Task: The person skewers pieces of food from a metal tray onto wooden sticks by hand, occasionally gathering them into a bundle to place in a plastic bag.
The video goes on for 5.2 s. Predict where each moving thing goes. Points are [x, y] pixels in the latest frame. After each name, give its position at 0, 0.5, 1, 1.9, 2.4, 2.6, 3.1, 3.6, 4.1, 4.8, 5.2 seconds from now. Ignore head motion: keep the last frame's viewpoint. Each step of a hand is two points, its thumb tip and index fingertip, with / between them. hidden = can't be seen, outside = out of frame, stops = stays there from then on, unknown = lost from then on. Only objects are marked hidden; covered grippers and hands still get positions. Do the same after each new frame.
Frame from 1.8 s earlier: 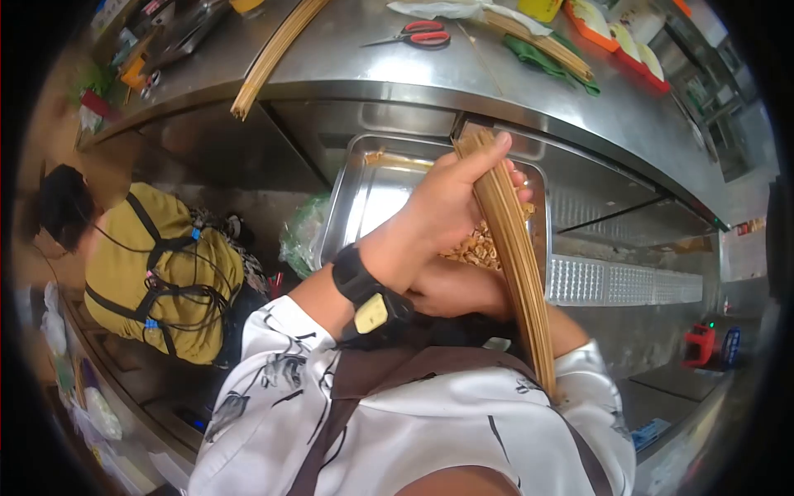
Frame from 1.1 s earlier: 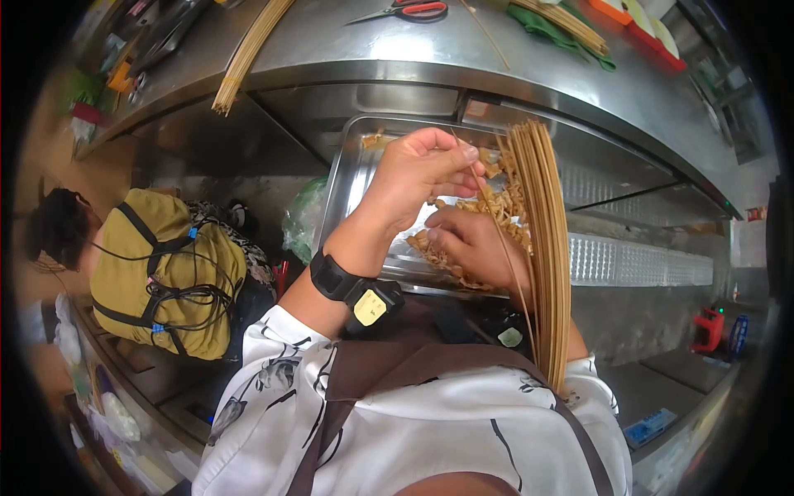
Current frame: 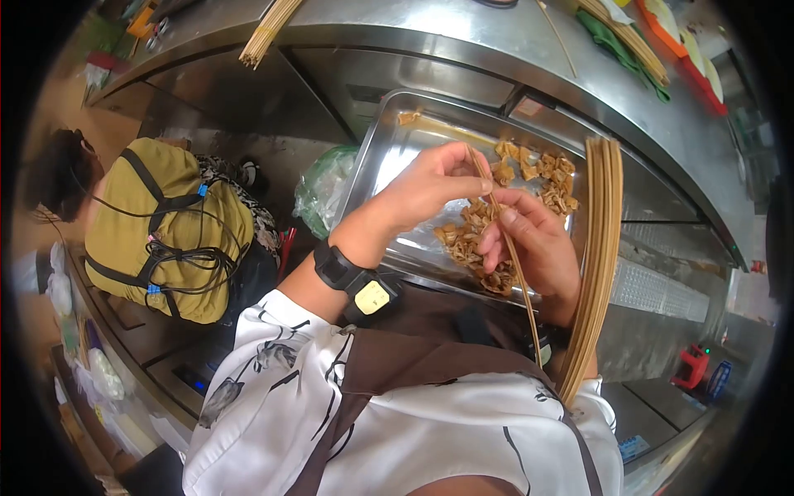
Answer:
bundle of wooden skewers: [600, 260] [600, 246] [591, 265] [594, 277] [600, 276] [598, 274] [598, 268] [594, 265] [592, 268] [585, 263] [583, 262]
wooden skewer: [514, 254] [520, 244] [521, 261] [528, 271] [538, 262] [538, 261] [540, 255] [534, 255] [532, 260] [521, 271] [520, 267]
light brown food piece: [407, 118] [427, 128] [450, 141] [487, 180] [506, 230] [505, 226] [512, 215] [510, 212] [512, 214] [467, 151] [478, 159]
left hand: [484, 182]/[487, 174] [417, 123]/[411, 119] [444, 137]/[443, 128] [478, 188]/[484, 176] [501, 232]/[506, 222] [494, 226]/[496, 217] [497, 215]/[506, 209] [498, 213]/[501, 204] [498, 215]/[503, 208] [463, 151]/[463, 143] [466, 149]/[469, 144]
right hand: [510, 208]/[490, 198] [516, 206]/[496, 181] [513, 219]/[500, 189] [519, 227]/[503, 204] [517, 228]/[515, 222] [516, 227]/[513, 221] [519, 219]/[517, 219] [513, 220]/[512, 218] [509, 225]/[509, 207] [502, 227]/[494, 197] [500, 225]/[490, 199]

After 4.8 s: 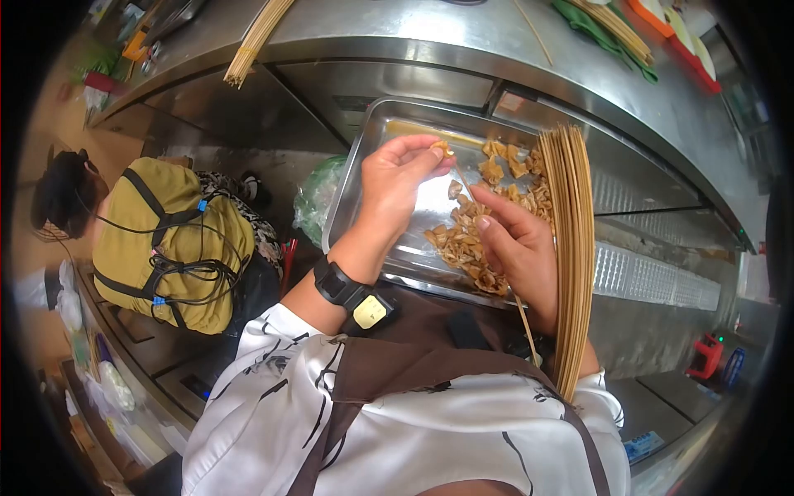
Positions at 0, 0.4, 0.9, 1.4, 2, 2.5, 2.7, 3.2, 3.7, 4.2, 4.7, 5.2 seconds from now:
wooden skewer: [505, 267] [505, 263] [502, 262] [502, 264] [501, 261] [504, 261] [503, 259] [502, 259] [503, 262] [516, 283] [540, 337] hidden
light brown food piece: [442, 149] [453, 156] [449, 156] [453, 158] [452, 160] [459, 160] [457, 158] [458, 161] [470, 169] [480, 194] hidden hidden
left hand: [439, 150]/[439, 142] [441, 147]/[445, 143] [440, 146]/[438, 143] [444, 148]/[445, 145] [444, 150]/[444, 146] [448, 153]/[452, 148] [445, 152]/[450, 146] [447, 150]/[458, 154] [455, 161]/[470, 166] [469, 179]/[478, 184] [513, 175]/[501, 154] [511, 180]/[501, 163]
right hand: [482, 222]/[473, 193] [480, 221]/[470, 196] [476, 222]/[469, 197] [476, 220]/[469, 198] [477, 219]/[469, 202] [482, 216]/[472, 200] [482, 217]/[470, 197] [484, 214]/[470, 193] [486, 213]/[480, 198] [486, 215]/[490, 210] [473, 256]/[470, 248] [486, 248]/[477, 243]

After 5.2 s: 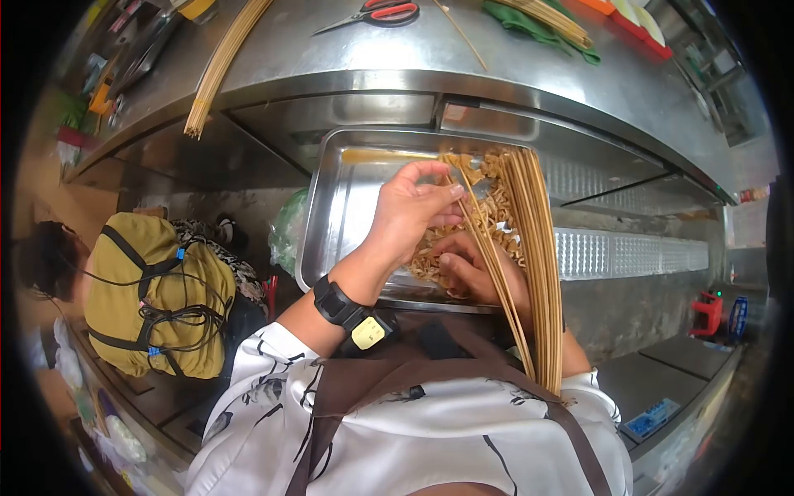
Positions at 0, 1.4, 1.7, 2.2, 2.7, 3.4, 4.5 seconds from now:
bundle of wooden skewers: [540, 263] [574, 248] [576, 253] [569, 259] [556, 264] [555, 263] [550, 262]
wooden skewer: [494, 273] [512, 255] [516, 256] [504, 272] [487, 284] [488, 280] [489, 288]
wooden skewer: hidden [535, 245] [538, 248] [527, 258] [509, 266] [504, 262] [501, 264]
light brown food piece: hidden [479, 171] [467, 170] [442, 168] [428, 182] [443, 189] [447, 194]
left hand: [458, 189]/[448, 175] [462, 174]/[473, 163] [471, 179]/[479, 173] [435, 172]/[436, 168] [426, 188]/[431, 177] [435, 183]/[441, 177] [442, 194]/[442, 182]
right hand: [447, 258]/[438, 254] [501, 223]/[496, 207] [506, 224]/[500, 205] [492, 231]/[485, 211] [470, 244]/[461, 216] [472, 245]/[459, 219] [467, 237]/[455, 218]

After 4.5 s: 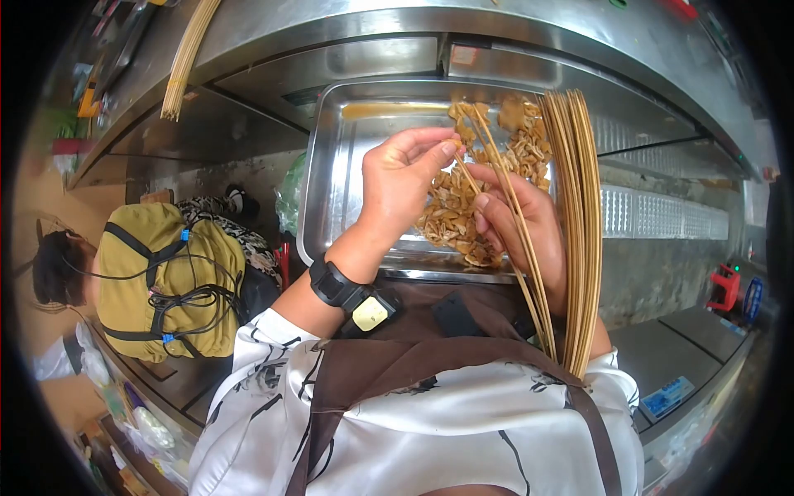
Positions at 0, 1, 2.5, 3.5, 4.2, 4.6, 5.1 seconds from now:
bundle of wooden skewers: [581, 229] [578, 232] [592, 225] [605, 231] [602, 226] [603, 237] [601, 246]
wooden skewer: [510, 258] [506, 255] [513, 264] [525, 276] [528, 263] [520, 275] [514, 287]
wooden skewer: [524, 229] [521, 226] [545, 222] [518, 246] [523, 234] [521, 249] [516, 254]
light brown food piece: [458, 146] [452, 149] [470, 179] hidden hidden hidden hidden
light brown food piece: hidden hidden hidden [464, 127] [462, 124] [443, 124] [438, 156]
left hand: [451, 147]/[450, 133] [439, 141]/[454, 142] [458, 166]/[469, 174] [482, 154]/[489, 145] [456, 119]/[460, 106] [446, 119]/[434, 114] [442, 138]/[452, 131]
right hand: [483, 198]/[468, 174] [481, 203]/[468, 177] [505, 187]/[494, 183] [507, 205]/[490, 180] [513, 202]/[497, 181] [510, 212]/[493, 187] [502, 219]/[487, 192]

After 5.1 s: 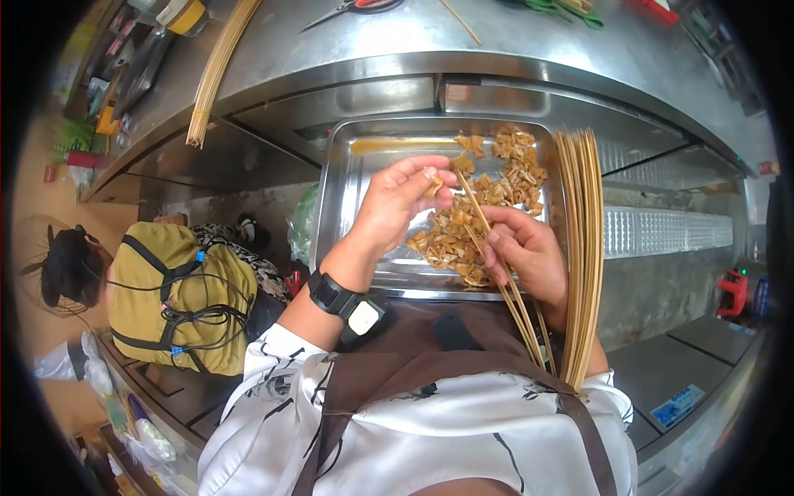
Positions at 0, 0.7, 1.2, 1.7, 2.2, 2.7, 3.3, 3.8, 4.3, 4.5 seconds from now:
bundle of wooden skewers: [584, 254] [582, 251] [583, 251] [581, 249] [580, 249] [579, 253] [579, 254] [571, 244] stops
wooden skewer: [505, 298] [513, 296] [522, 304] [520, 301] [520, 300] [520, 302] [520, 302] [503, 290] stops
wooden skewer: [506, 268] [516, 262] [522, 263] [520, 259] [521, 259] [524, 263] [522, 260] [507, 262] stops
light brown food piece: [433, 184] [454, 197] [488, 221] [484, 213] [483, 213] [492, 216] [480, 209] [436, 169] [443, 167] [443, 166]
left hand: [436, 167]/[445, 161] [453, 196]/[462, 183] [476, 220]/[481, 210] [476, 214]/[486, 202] [473, 204]/[478, 198] [483, 215]/[487, 212] [478, 213]/[480, 207] [435, 178]/[433, 164] [441, 175]/[443, 160] [440, 172]/[444, 156]
right hand: [492, 237]/[478, 214] [497, 222]/[481, 210] [501, 213]/[494, 216] [495, 218]/[495, 216] [493, 220]/[492, 216] [492, 220]/[498, 218] [506, 212]/[498, 198] [488, 228]/[472, 202] [483, 228]/[467, 202] unknown

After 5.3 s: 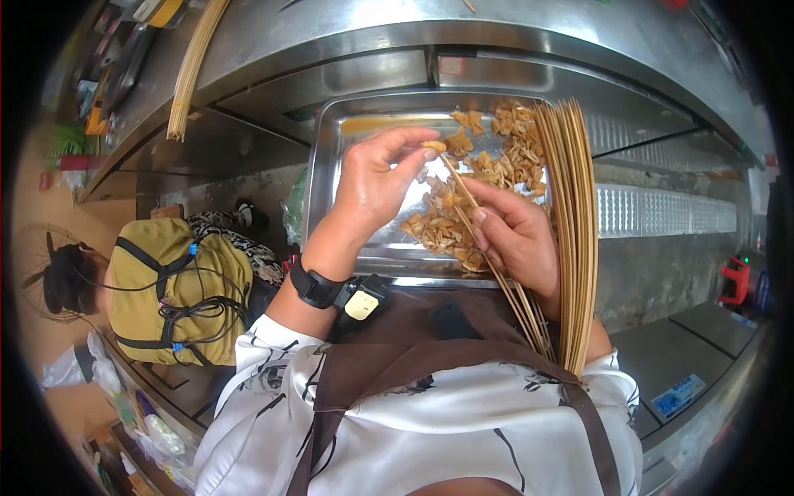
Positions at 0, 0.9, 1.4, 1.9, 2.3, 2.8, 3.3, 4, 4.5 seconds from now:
wooden skewer: [504, 250] [507, 256] [506, 255] [504, 255] [507, 265] [502, 270] [533, 322] [536, 325] [544, 311]
wooden skewer: hidden hidden hidden hidden hidden hidden hidden [547, 226] [521, 246]
light brown food piece: [434, 146] [439, 154] [441, 156] [447, 161] [460, 175] [461, 185] hidden hidden hidden
left hand: [425, 154]/[430, 136] [428, 142]/[437, 130] [428, 144]/[441, 145] [437, 151]/[451, 156] [451, 166]/[460, 180] [454, 175]/[456, 189] [519, 142]/[515, 128] [531, 145]/[519, 129] [486, 167]/[482, 141]
right hand: [479, 214]/[461, 186] [480, 218]/[461, 191] [480, 217]/[461, 189] [480, 213]/[468, 187] [480, 210]/[488, 207] [476, 208]/[479, 193] [459, 243]/[445, 240] [467, 243]/[449, 239] [511, 205]/[494, 204]

